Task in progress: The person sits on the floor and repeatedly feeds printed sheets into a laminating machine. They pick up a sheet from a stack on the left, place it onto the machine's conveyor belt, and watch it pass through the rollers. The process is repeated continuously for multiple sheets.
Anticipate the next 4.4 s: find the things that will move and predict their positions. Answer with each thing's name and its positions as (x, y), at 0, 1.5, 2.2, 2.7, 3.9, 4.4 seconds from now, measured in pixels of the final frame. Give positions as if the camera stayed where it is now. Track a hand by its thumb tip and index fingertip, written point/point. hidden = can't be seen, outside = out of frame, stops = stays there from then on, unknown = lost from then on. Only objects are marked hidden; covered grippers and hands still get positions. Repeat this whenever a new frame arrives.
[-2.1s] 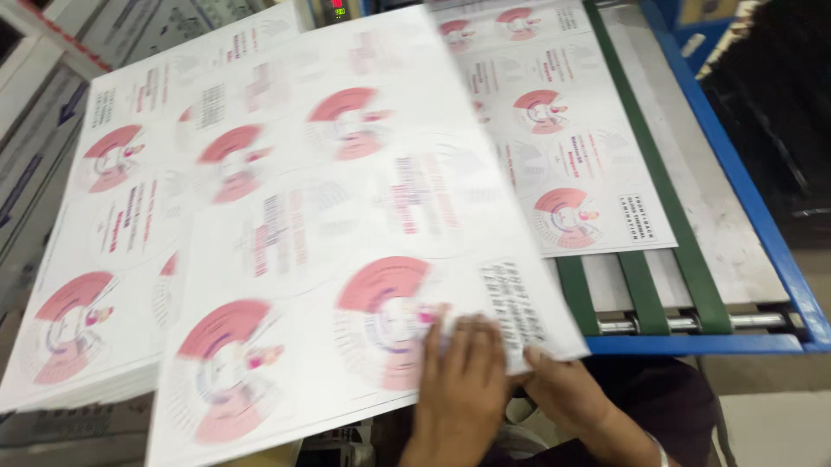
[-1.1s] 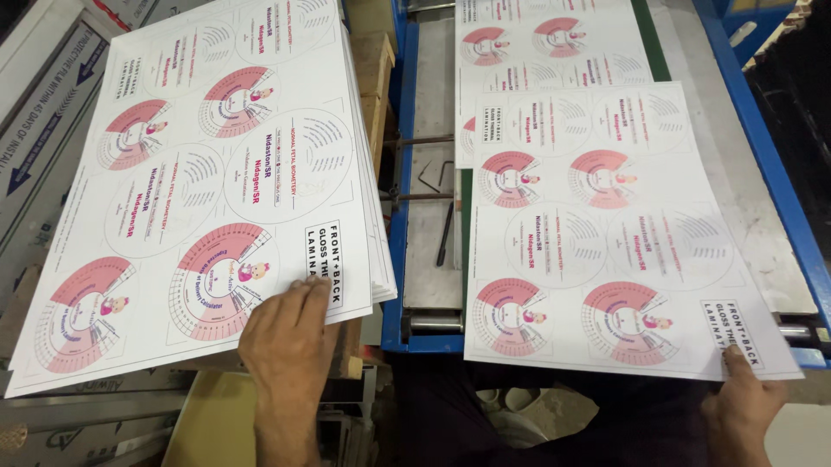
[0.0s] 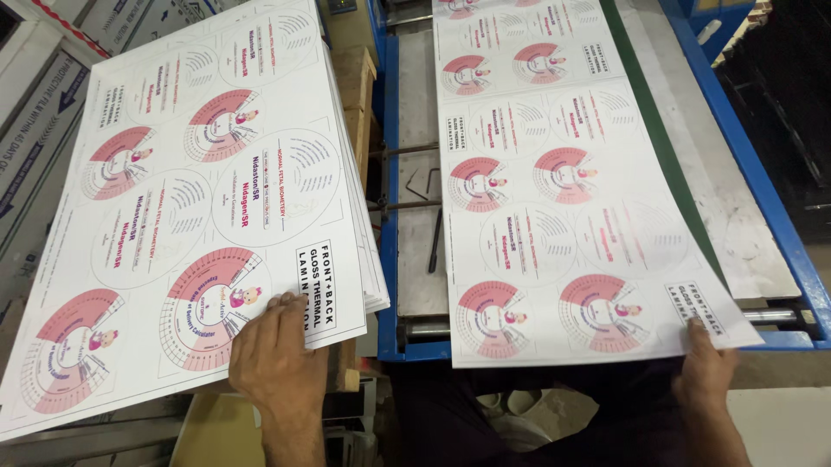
white sheet with pink dial prints: (565, 208) (507, 23) (507, 23) (507, 23) (507, 23) hidden
white sheet with pink dial prints: (195, 192) (532, 194) (560, 223) (568, 223) (512, 5) (512, 5)
white sheet with pink dial prints: hidden (169, 183) (190, 167) (187, 171) (186, 167) (365, 184)
left hand: (318, 307)/(298, 297) (341, 303)/(307, 266) (309, 289)/(307, 274) (309, 291)/(306, 278) (267, 307)/(262, 276) (506, 384)/(476, 318)
right hand: (695, 320)/(697, 310) (692, 298)/(708, 279) (714, 372)/(722, 364) (720, 382)/(729, 368) (619, 307)/(605, 298) (561, 300)/(546, 283)

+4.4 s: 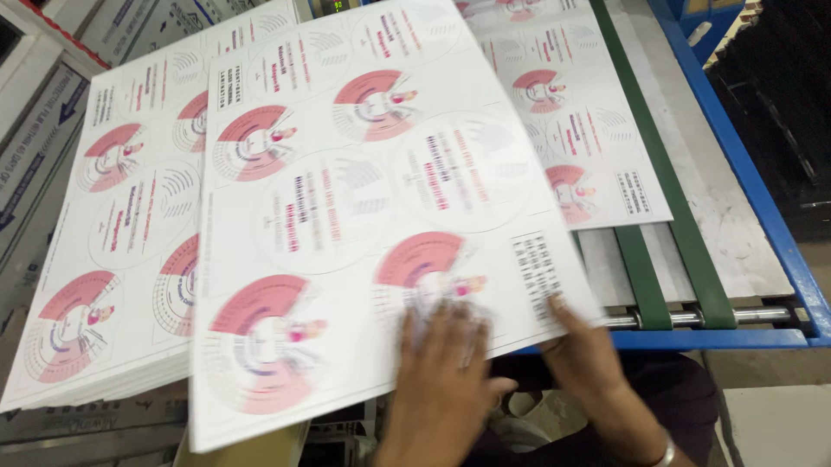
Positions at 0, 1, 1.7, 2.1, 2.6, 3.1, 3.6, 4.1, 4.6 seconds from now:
white sheet with pink dial prints: (364, 188) (556, 213) (550, 197) (541, 179) (473, 43) stops
white sheet with pink dial prints: (149, 195) (196, 166) (189, 172) (183, 174) (184, 181) (306, 218) (507, 195) (547, 225) (540, 214)
white sheet with pink dial prints: hidden hidden hidden hidden hidden (114, 211) (114, 211) (180, 186) (182, 185)
left hand: (504, 384)/(473, 319) (312, 296)/(305, 272) (310, 299)/(302, 280) (312, 309)/(304, 280) (276, 308)/(272, 282) (502, 376)/(489, 323) (337, 312)/(311, 274) (320, 317)/(305, 288) (303, 318)/(296, 296)
right hand: (557, 301)/(542, 285) (716, 366)/(723, 357) (709, 335)/(712, 327) (675, 317)/(666, 312) (632, 336)/(620, 326) (531, 335)/(511, 310) (681, 296)/(694, 276) (711, 361)/(715, 350) (709, 379)/(720, 365)

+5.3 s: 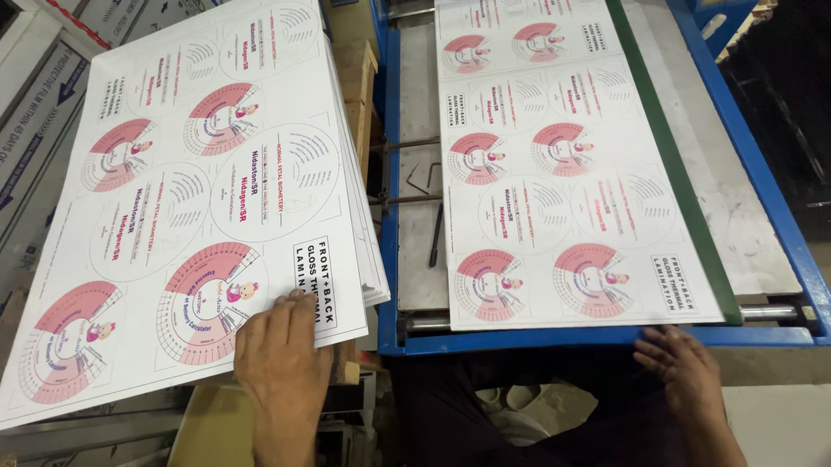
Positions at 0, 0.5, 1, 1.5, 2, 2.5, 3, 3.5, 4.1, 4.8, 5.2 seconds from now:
white sheet with pink dial prints: (192, 184) (194, 185) (351, 205) (553, 197) (581, 248) (572, 231) (563, 195) (530, 43) stops
white sheet with pink dial prints: hidden hidden (141, 205) (141, 205) (202, 168) (194, 176) (189, 180) (195, 192) (422, 210) (580, 205) (578, 246)
left hand: (319, 329)/(309, 297) (276, 312)/(272, 281) (514, 399)/(489, 337) (316, 308)/(307, 278) (306, 308)/(299, 279) (316, 312)/(300, 291) (324, 316)/(300, 293) (303, 323)/(299, 286) (429, 358)/(390, 306) (317, 277)/(310, 265) (305, 280)/(298, 259)
right hand: (675, 333)/(663, 328) (608, 320)/(591, 305) (555, 317)/(545, 294) (703, 303)/(716, 285) (737, 404)/(747, 389) (722, 368)/(727, 358) (682, 322)/(678, 318) (604, 331)/(588, 314) (640, 298)/(643, 279) (735, 339)/(740, 327) (747, 423)/(756, 413)

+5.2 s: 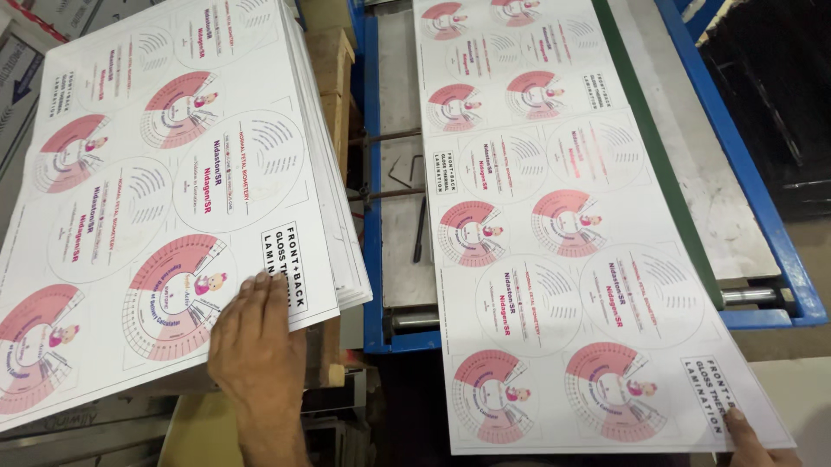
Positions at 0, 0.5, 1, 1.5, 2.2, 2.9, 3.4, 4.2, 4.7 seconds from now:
white sheet with pink dial prints: (569, 259) (556, 226) (484, 38) stops
white sheet with pink dial prints: (153, 179) (162, 188) (148, 189) (252, 233) (536, 189) (553, 234) (553, 238) (467, 38) (467, 38)
white sheet with pink dial prints: hidden hidden hidden (64, 213) (64, 213) (148, 174) (149, 172) (139, 209) (205, 260)
left hand: (287, 298)/(279, 278) (298, 303)/(284, 288) (291, 322)/(280, 293) (447, 353)/(439, 310) (313, 305)/(280, 272) (293, 297)/(289, 282) (302, 309)/(286, 287) (291, 317)/(269, 282) (472, 334)/(461, 300)
right hand: (736, 413)/(745, 403) (710, 343)/(711, 336) (662, 327)/(650, 322) (544, 363)/(516, 327) (681, 287)/(691, 270) (713, 387)/(721, 376) (721, 384)/(727, 371) (673, 316)/(665, 313) (550, 330)/(524, 289)

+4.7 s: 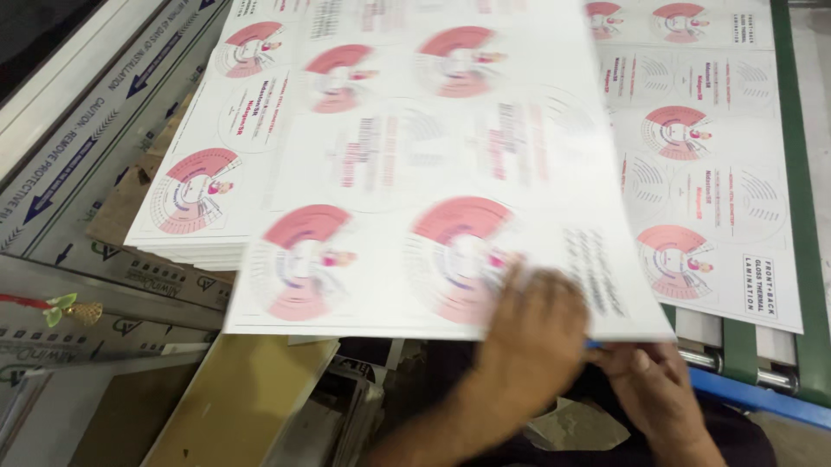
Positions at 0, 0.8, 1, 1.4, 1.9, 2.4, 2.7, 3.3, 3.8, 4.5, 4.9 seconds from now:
white sheet with pink dial prints: (435, 143) (692, 223) (691, 222) (694, 217) (720, 212) (733, 181) (752, 2) stops
white sheet with pink dial prints: (234, 117) (312, 106) (322, 112) (329, 96) (323, 95) (327, 101) (309, 110) (445, 132) (644, 167) (702, 226) (710, 236)
white sheet with pink dial prints: hidden hidden hidden hidden hidden hidden (424, 172) (424, 172) (424, 172) (333, 89) (334, 83)
left hand: (563, 321)/(564, 285) (405, 232)/(394, 203) (397, 236)/(402, 215) (396, 245)/(400, 217) (398, 266)/(393, 229) (392, 275)/(391, 241) (329, 235)/(335, 201) (506, 321)/(511, 283) (434, 295)/(420, 251) (394, 239)/(396, 212) (391, 235)/(391, 218)
right hand: (639, 347)/(620, 302) (805, 398)/(801, 383) (799, 408)/(811, 398) (785, 437)/(799, 429) outside/(790, 461) (766, 387)/(762, 378) (736, 400)/(723, 390) (604, 361)/(590, 319) (754, 350)/(774, 335) (781, 458)/(793, 450) outside

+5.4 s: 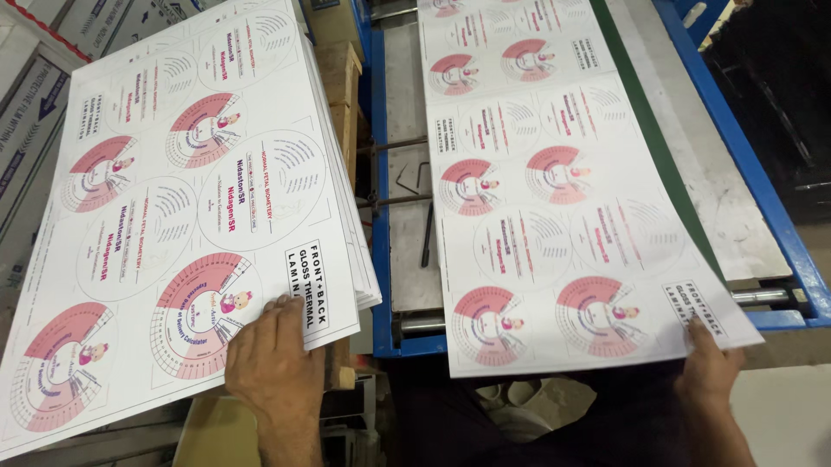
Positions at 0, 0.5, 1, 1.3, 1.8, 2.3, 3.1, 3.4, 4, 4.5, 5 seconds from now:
white sheet with pink dial prints: (558, 210) (510, 53) (510, 53) (510, 53) (510, 53) (510, 53) (510, 53) (510, 53) (510, 53) hidden hidden
white sheet with pink dial prints: (179, 192) (176, 187) (355, 209) (473, 202) (583, 190) (565, 233) (560, 208) (550, 187) (538, 150) stops
white sheet with pink dial prints: hidden hidden (129, 207) (129, 207) (170, 179) (167, 186) (175, 182) (168, 187) (282, 219) (475, 186) (578, 191)
white sheet with pink dial prints: hidden hidden hidden hidden hidden hidden hidden hidden (86, 214) (86, 214) (172, 170)
left hand: (314, 313)/(296, 299) (268, 320)/(264, 286) (527, 394)/(511, 331) (392, 339)/(350, 291) (313, 293)/(304, 276) (306, 297)/(293, 275) (312, 303)/(295, 287) (310, 315)/(295, 287) (463, 341)/(456, 301) (376, 315)/(326, 268) (310, 270)/(300, 254)
right hand: (695, 322)/(704, 309) (662, 324)/(654, 316) (546, 340)/(530, 308) (651, 295)/(656, 277) (724, 309)/(735, 295) (728, 374)/(732, 361) (706, 319)/(710, 310) (682, 319)/(673, 315) (552, 353)/(527, 317) (666, 284)/(672, 266) (729, 308)/(733, 295)

